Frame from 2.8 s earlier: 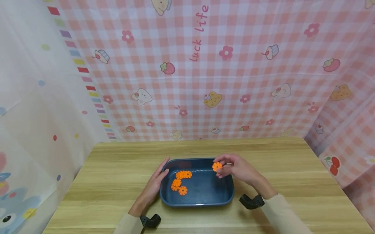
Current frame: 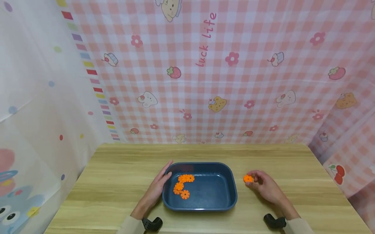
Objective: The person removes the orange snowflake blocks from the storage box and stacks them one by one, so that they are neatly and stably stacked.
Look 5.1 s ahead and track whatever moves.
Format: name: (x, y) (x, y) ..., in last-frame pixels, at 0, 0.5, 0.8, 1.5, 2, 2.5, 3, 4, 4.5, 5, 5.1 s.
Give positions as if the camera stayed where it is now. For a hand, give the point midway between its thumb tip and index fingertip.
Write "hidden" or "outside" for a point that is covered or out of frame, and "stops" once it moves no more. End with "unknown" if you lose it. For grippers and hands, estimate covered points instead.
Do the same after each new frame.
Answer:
orange snowflake block: (179, 186) (179, 186) (179, 186) (179, 186) (179, 186) (179, 186) (179, 186) (181, 186) (181, 189) (187, 181) (188, 180)
right hand: (243, 176) (242, 176) (242, 176) (222, 161) (190, 174) (181, 181) (178, 182) (180, 182) (183, 182) (187, 175) (188, 173)

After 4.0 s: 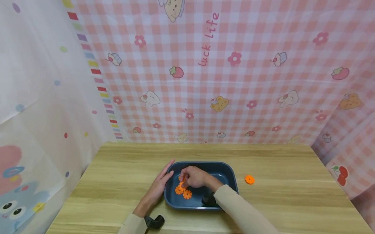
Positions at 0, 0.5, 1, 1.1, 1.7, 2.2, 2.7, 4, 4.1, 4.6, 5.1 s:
orange snowflake block: (182, 185) (183, 187) (188, 180) (190, 179) (209, 170) (228, 164) (249, 167) (250, 177) stops
right hand: (182, 181) (185, 181) (188, 174) (190, 173) (206, 166) (225, 162) (245, 165) (245, 175) stops

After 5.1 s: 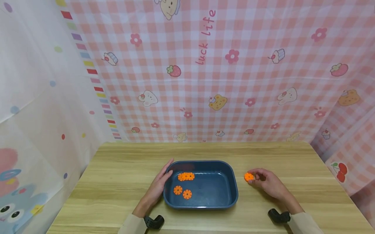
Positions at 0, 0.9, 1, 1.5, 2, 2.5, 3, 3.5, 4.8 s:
right hand: (244, 174) (244, 165) (242, 162) (221, 152) (194, 160) (185, 179) (187, 187) (186, 188) (189, 186)

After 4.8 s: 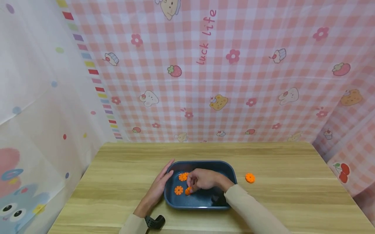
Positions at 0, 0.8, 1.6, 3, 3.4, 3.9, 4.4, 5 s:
orange snowflake block: (189, 190) (193, 174) (216, 167) (247, 168) (252, 171) (252, 174) stops
right hand: (189, 186) (193, 168) (214, 164) (245, 166) (249, 169) (249, 172) (248, 173) (247, 174)

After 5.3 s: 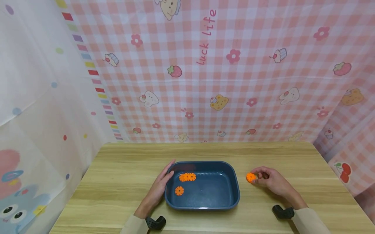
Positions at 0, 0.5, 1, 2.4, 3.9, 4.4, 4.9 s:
right hand: (248, 175) (248, 175) (247, 170) (184, 177) (180, 187) (180, 187) (182, 181)

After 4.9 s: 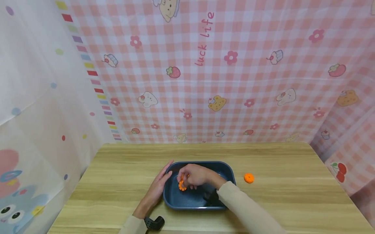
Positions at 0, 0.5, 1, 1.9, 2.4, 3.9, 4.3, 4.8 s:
orange snowflake block: (182, 186) (191, 179) (201, 176) (227, 162) (240, 162) (250, 175) stops
right hand: (181, 181) (189, 175) (199, 174) (223, 161) (236, 161) (244, 173) stops

